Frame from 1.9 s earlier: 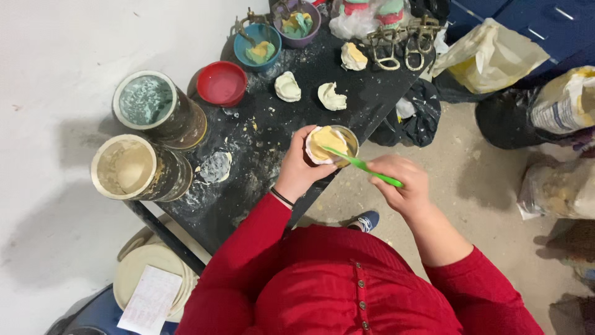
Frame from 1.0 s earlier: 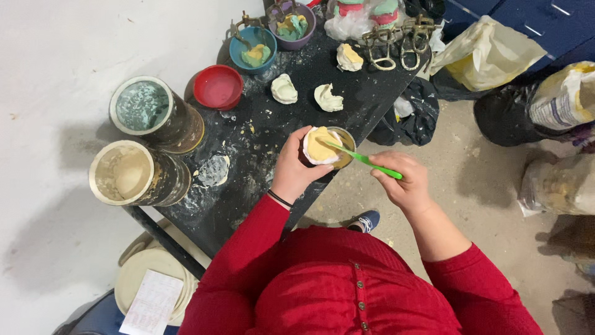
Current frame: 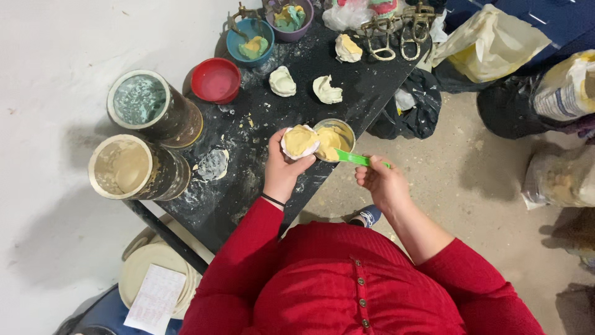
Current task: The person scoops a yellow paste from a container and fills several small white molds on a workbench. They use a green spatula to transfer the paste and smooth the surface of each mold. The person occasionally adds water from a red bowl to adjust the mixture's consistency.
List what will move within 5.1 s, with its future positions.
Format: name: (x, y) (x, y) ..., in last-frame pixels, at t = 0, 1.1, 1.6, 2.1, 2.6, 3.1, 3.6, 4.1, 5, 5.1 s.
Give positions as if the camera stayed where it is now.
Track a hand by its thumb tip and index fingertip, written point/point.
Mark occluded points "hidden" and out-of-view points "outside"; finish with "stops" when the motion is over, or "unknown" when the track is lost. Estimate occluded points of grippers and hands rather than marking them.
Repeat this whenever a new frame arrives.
green spatula: (356, 159) (351, 155) (361, 156) (363, 153) (365, 146) (356, 144) stops
white dental mold with pinkish rim: (299, 141) (317, 141) (317, 141) (320, 140) (310, 138) (306, 74) (317, 53) stops
left hand: (314, 156)/(286, 130) (329, 162)/(301, 124) (330, 162)/(301, 123) (333, 161)/(304, 121) (321, 161)/(294, 124) (316, 90)/(291, 59) (326, 67)/(303, 41) (323, 72)/(300, 48) (297, 105)/(271, 79) (299, 103)/(273, 77)
right hand: (371, 158)/(364, 157) (360, 171)/(356, 157) (371, 173)/(369, 161) (374, 168)/(371, 155) (373, 146)/(372, 140) (396, 131)/(392, 115) (413, 109)/(401, 95) (408, 106)/(398, 93) (398, 117)/(383, 108) (398, 120)/(383, 111)

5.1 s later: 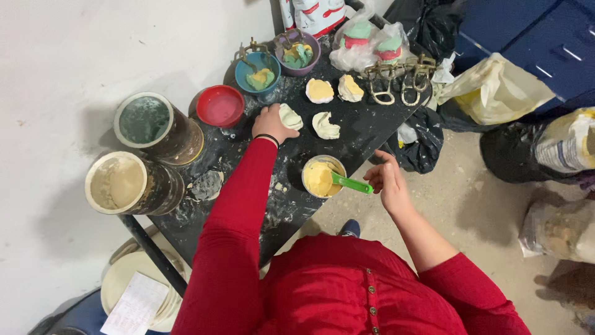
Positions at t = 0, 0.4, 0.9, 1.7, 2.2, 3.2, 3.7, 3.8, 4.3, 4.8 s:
green spatula: (348, 183) (348, 183) (344, 181) (350, 189) (353, 186) (355, 201) (343, 191) (343, 194) (354, 188) (346, 199)
off-white dental mold: (289, 117) (290, 119) (306, 165) (301, 176) (288, 174) (312, 178) (297, 180) (298, 179) (290, 178) (313, 178)
left hand: (298, 134)/(276, 106) (298, 137)/(277, 106) (311, 185)/(298, 143) (312, 193)/(297, 166) (301, 192)/(275, 157) (326, 198)/(298, 156) (311, 194)/(286, 169) (311, 193)/(287, 168) (305, 195)/(274, 162) (327, 200)/(297, 160)
right hand: (391, 163)/(378, 152) (367, 190)/(364, 169) (348, 185)/(349, 173) (359, 188)/(354, 183) (375, 188)/(364, 185) (353, 208)/(354, 200) (344, 195)/(342, 186) (344, 198)/(341, 189) (377, 191)/(366, 188) (347, 210)/(348, 200)

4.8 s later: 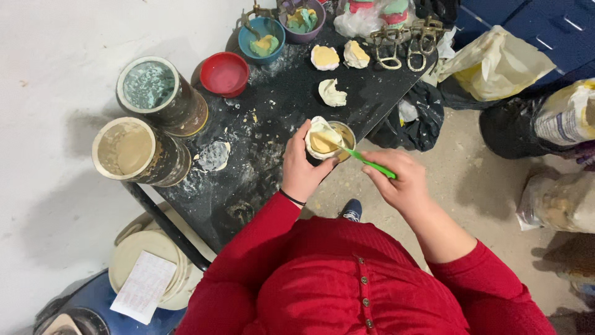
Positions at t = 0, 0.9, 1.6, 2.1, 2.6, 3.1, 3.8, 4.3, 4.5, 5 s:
green spatula: (358, 156) (365, 148) (345, 149) (347, 142) (353, 138) stops
off-white dental mold: (324, 139) (303, 137) (292, 145) (310, 150) (319, 143) (321, 150) (317, 147) stops
left hand: (338, 161)/(307, 121) (316, 157)/(286, 115) (307, 162)/(276, 122) (321, 168)/(299, 128) (330, 160)/(306, 124) (332, 166)/(309, 131) (330, 165)/(307, 127) (329, 162)/(305, 124) stops
right hand: (359, 168)/(360, 157) (368, 150)/(367, 142) (344, 152)/(345, 146) (347, 145)/(345, 137) (353, 140)/(355, 135) (356, 139)/(357, 134) stops

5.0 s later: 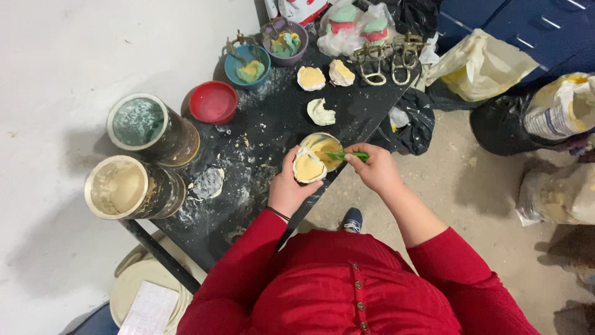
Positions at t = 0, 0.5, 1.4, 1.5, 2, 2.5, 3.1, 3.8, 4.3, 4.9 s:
green spatula: (345, 155) (345, 157) (344, 157) (344, 156) (344, 157) (351, 155) (348, 161) (345, 173) (345, 174) (355, 156)
off-white dental mold: (309, 166) (308, 166) (305, 166) (307, 165) (309, 166) (297, 161) (292, 163) (311, 159) (312, 159) (308, 165)
left hand: (322, 183)/(297, 146) (322, 184)/(297, 148) (319, 184)/(294, 148) (320, 182)/(295, 147) (323, 182)/(297, 147) (314, 178)/(282, 143) (308, 177)/(279, 148) (327, 179)/(296, 140) (328, 176)/(298, 138) (322, 182)/(293, 147)
right hand: (349, 155)/(349, 150) (349, 157)/(349, 152) (348, 157)/(349, 151) (347, 156)/(348, 151) (348, 157)/(349, 150) (348, 160)/(348, 152) (362, 159)/(358, 158) (351, 189)/(349, 177) (352, 186)/(351, 178) (353, 159)/(354, 151)

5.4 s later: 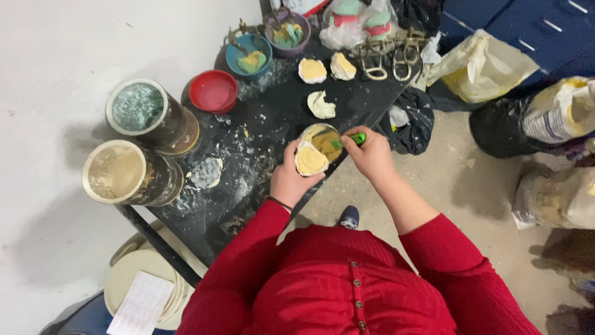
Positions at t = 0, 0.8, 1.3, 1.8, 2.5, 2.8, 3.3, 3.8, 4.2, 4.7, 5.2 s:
green spatula: (347, 141) (350, 141) (351, 143) (351, 143) (348, 143) (349, 142) (349, 142) (350, 138) (346, 152) (345, 155) (355, 152)
off-white dental mold: (311, 159) (311, 159) (309, 159) (311, 154) (308, 152) (303, 152) (300, 155) (306, 158) (305, 153) (301, 152) (298, 151)
left hand: (324, 176)/(298, 141) (324, 175)/(298, 139) (322, 177)/(297, 140) (326, 173)/(302, 129) (323, 171)/(299, 127) (316, 171)/(293, 130) (313, 173)/(290, 136) (320, 177)/(294, 138) (321, 170)/(295, 138) (315, 166)/(291, 137) (316, 166)/(285, 130)
right hand: (345, 141)/(346, 136) (349, 140)/(350, 137) (349, 143)/(350, 139) (351, 145)/(351, 120) (363, 150)/(366, 128) (340, 164)/(335, 153) (346, 166)/(352, 165) (346, 140)/(343, 134) (348, 150)/(347, 147) (344, 157)/(343, 151) (372, 152)/(365, 149)

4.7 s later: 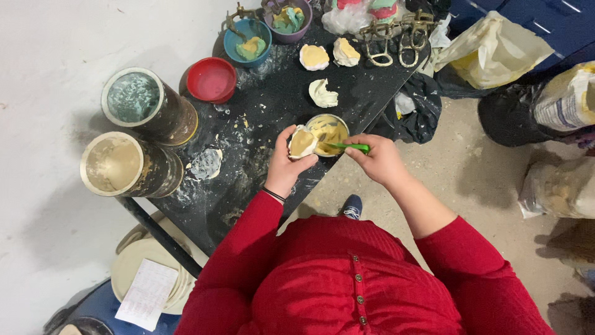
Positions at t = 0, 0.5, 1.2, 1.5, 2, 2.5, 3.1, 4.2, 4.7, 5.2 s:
green spatula: (347, 146) (358, 142) (344, 152) (350, 145) (348, 147) (351, 150) (343, 149) (347, 136) (354, 150) (360, 137)
left hand: (316, 158)/(292, 128) (317, 158)/(285, 120) (323, 157)/(296, 115) (323, 157)/(294, 114) (316, 149)/(292, 127) (311, 151)/(280, 125) (322, 158)/(293, 118) (322, 160)/(293, 126) (321, 152)/(294, 127) (322, 151)/(289, 112)
right hand: (346, 148)/(345, 141) (375, 142)/(368, 140) (350, 165)/(347, 155) (355, 154)/(355, 144) (345, 150)/(343, 141) (367, 149)/(361, 148) (349, 161)/(348, 149) (349, 138)/(344, 128) (366, 146)/(363, 144) (375, 145)/(377, 134)

